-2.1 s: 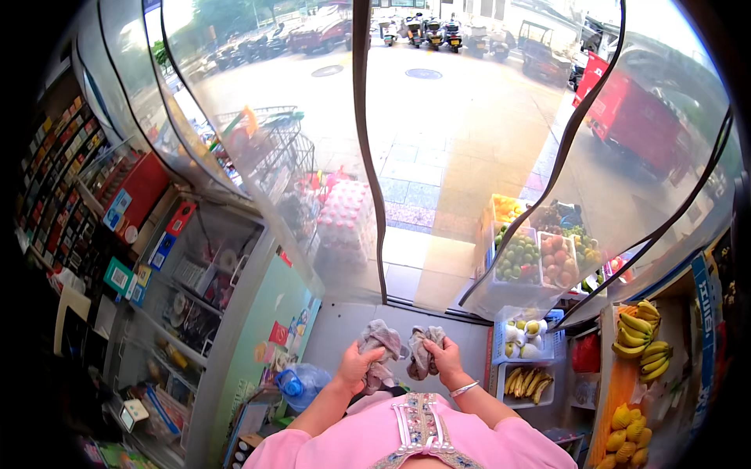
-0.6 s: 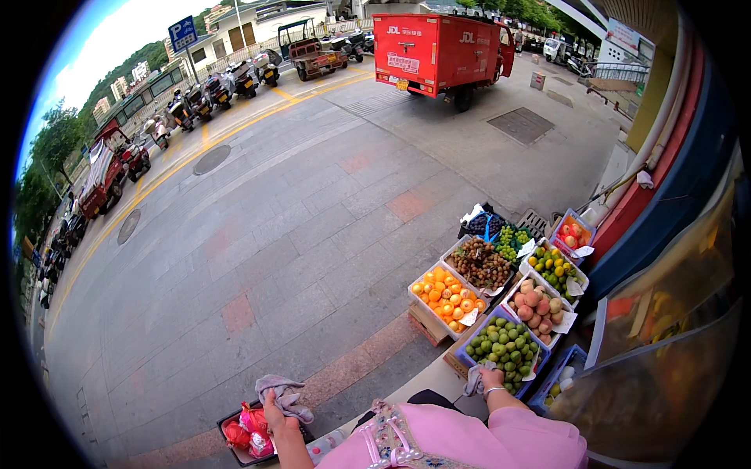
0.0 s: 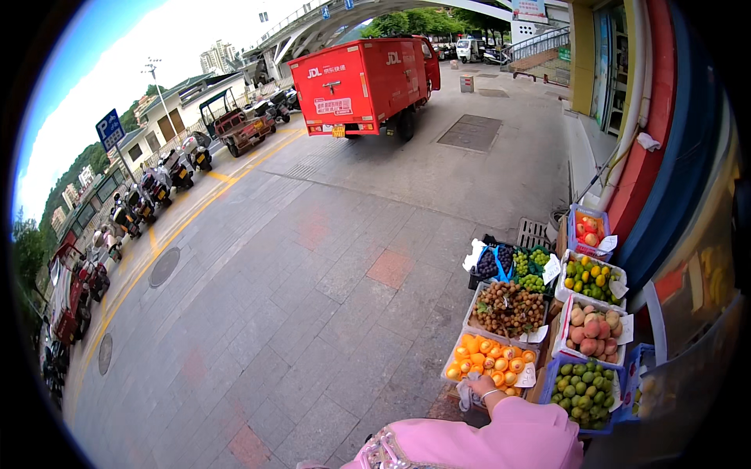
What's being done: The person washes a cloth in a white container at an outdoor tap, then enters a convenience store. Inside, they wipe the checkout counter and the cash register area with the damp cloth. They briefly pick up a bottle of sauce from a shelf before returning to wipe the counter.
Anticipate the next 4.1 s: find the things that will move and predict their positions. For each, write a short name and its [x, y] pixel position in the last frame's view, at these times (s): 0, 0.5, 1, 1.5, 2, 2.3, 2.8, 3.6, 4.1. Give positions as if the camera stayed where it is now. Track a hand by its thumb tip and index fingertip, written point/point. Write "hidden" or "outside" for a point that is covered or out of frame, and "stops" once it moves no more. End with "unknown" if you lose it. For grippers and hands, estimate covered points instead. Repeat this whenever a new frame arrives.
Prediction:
grey cloth: hidden hidden [343, 241] [407, 189] [450, 155] [456, 160] [519, 155] [584, 191] [576, 214]
grey cloth: [466, 394] [434, 341] [446, 304] [464, 232] [483, 227] [520, 205] [573, 195] [592, 198] [592, 198]
left hand: [309, 446]/[311, 440] [289, 340]/[286, 338] [340, 244]/[340, 242] [366, 211]/[363, 212] [446, 155]/[448, 155] [456, 158]/[455, 159] [520, 156]/[518, 156] [590, 188]/[586, 195] [579, 219]/[585, 226]
right hand: [465, 384]/[476, 378] [429, 326]/[442, 333] [447, 283]/[456, 293] [465, 216]/[469, 225] [491, 215]/[492, 224] [525, 194]/[526, 201] [577, 184]/[576, 191] [546, 187]/[546, 192] [551, 202]/[550, 206]

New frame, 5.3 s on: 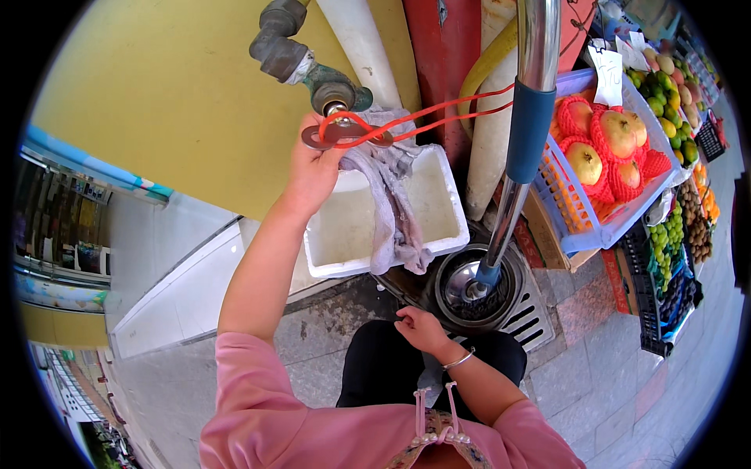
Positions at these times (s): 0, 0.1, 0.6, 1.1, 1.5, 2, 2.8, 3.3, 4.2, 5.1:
grey cloth: [393, 205] [402, 204] [408, 247] [384, 225] [374, 193] [403, 225] [369, 210] [405, 207] [408, 175] [397, 224]
left hand: [347, 138]/[341, 133] [366, 161]/[360, 153] [389, 242]/[404, 216] [360, 229]/[363, 213] [322, 138]/[329, 141] [383, 238]/[396, 223] [369, 200]/[368, 195] [404, 220]/[408, 201] [402, 162]/[403, 156] [398, 229]/[408, 213]

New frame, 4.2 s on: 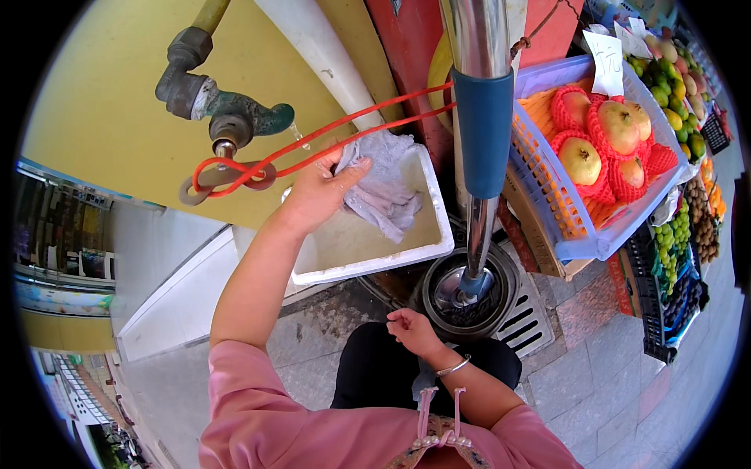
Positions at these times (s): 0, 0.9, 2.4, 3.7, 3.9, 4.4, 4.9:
grey cloth: [378, 182] [383, 228] [368, 213] [378, 216] [372, 212] [351, 186] [383, 214]
left hand: [370, 169]/[373, 162] [384, 233]/[395, 216] [360, 232]/[362, 212] [368, 230]/[376, 218] [351, 224]/[355, 221] [316, 151]/[330, 138] [378, 247]/[381, 228]

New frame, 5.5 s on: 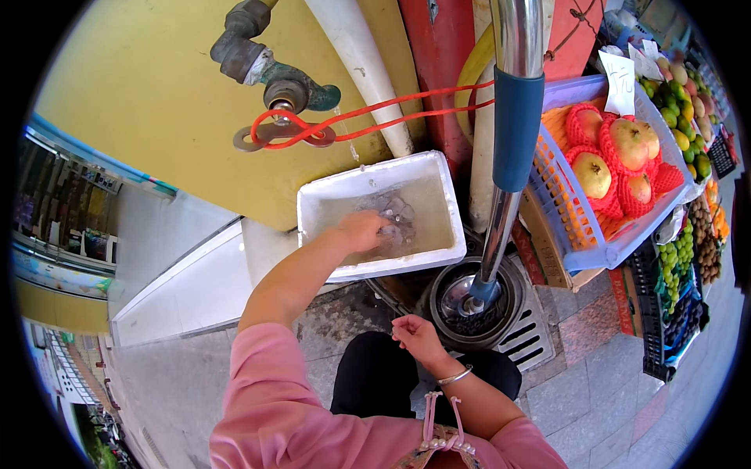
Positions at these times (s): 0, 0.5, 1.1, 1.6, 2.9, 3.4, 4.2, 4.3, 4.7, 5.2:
grey cloth: [391, 220] [396, 222] [398, 230] [368, 204] [383, 221] [378, 225] [392, 234] [399, 231] [389, 240] [382, 202]
left hand: [374, 239]/[386, 226] [365, 232]/[379, 208] [390, 251]/[386, 234] [366, 191]/[376, 173] [366, 223]/[373, 201] [373, 223]/[375, 213] [380, 240]/[393, 227] [378, 227]/[388, 213] [383, 244]/[382, 236] [356, 200]/[350, 190]

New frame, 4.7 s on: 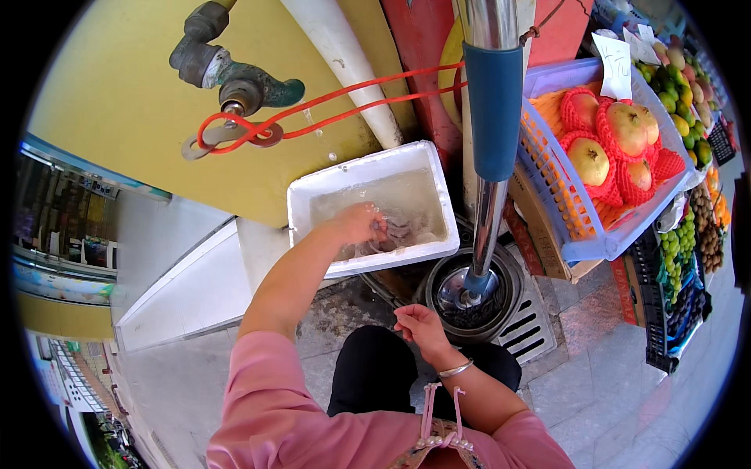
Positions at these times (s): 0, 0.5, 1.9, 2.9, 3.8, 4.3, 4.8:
grey cloth: [385, 232] [373, 193] [303, 209] [297, 217] [288, 245] [280, 243] [280, 271]
left hand: [379, 236]/[377, 228] [347, 193]/[340, 183] [285, 193]/[303, 194] [299, 232]/[328, 216] [283, 218]/[265, 191] [265, 221]/[243, 207] [273, 257]/[246, 246]

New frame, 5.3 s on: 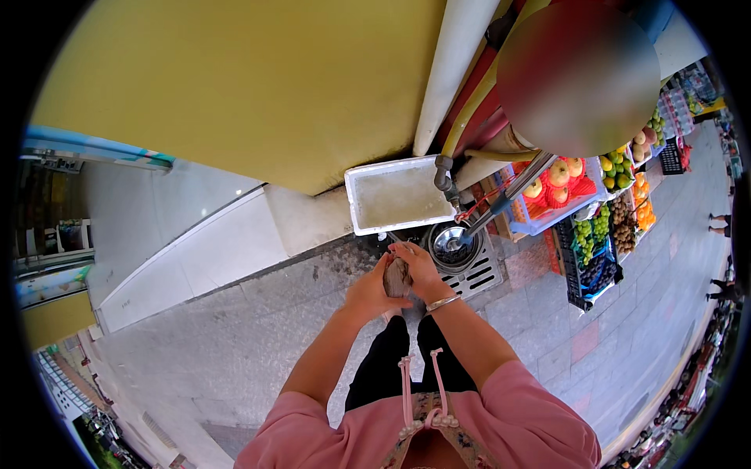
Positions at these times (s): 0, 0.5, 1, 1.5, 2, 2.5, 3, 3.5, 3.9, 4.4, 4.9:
grey cloth: [397, 277] [324, 320] [311, 341] [311, 338] [321, 340] [327, 323] [346, 254] [347, 245] [339, 250] [327, 253] [312, 326]
metal tap key on a red string: [461, 216] [461, 216] [453, 200] [453, 194] [454, 190] [457, 212] stops
left hand: [408, 301]/[390, 264] [339, 319]/[329, 314] [321, 339]/[313, 334] [321, 336]/[312, 331] [335, 343]/[322, 332] [333, 322]/[334, 316] [336, 248]/[348, 243] [333, 241]/[349, 230] [327, 252]/[343, 235] [313, 259]/[329, 233] [299, 329]/[311, 309]
right hand: [397, 244]/[392, 246] [449, 225]/[467, 213] [444, 197]/[462, 194] [448, 187]/[458, 184] [445, 190]/[460, 180] [460, 252]/[463, 250] [428, 235]/[433, 213] [426, 227]/[424, 224] [430, 224]/[430, 211] [432, 232]/[432, 214] [447, 239]/[443, 220]

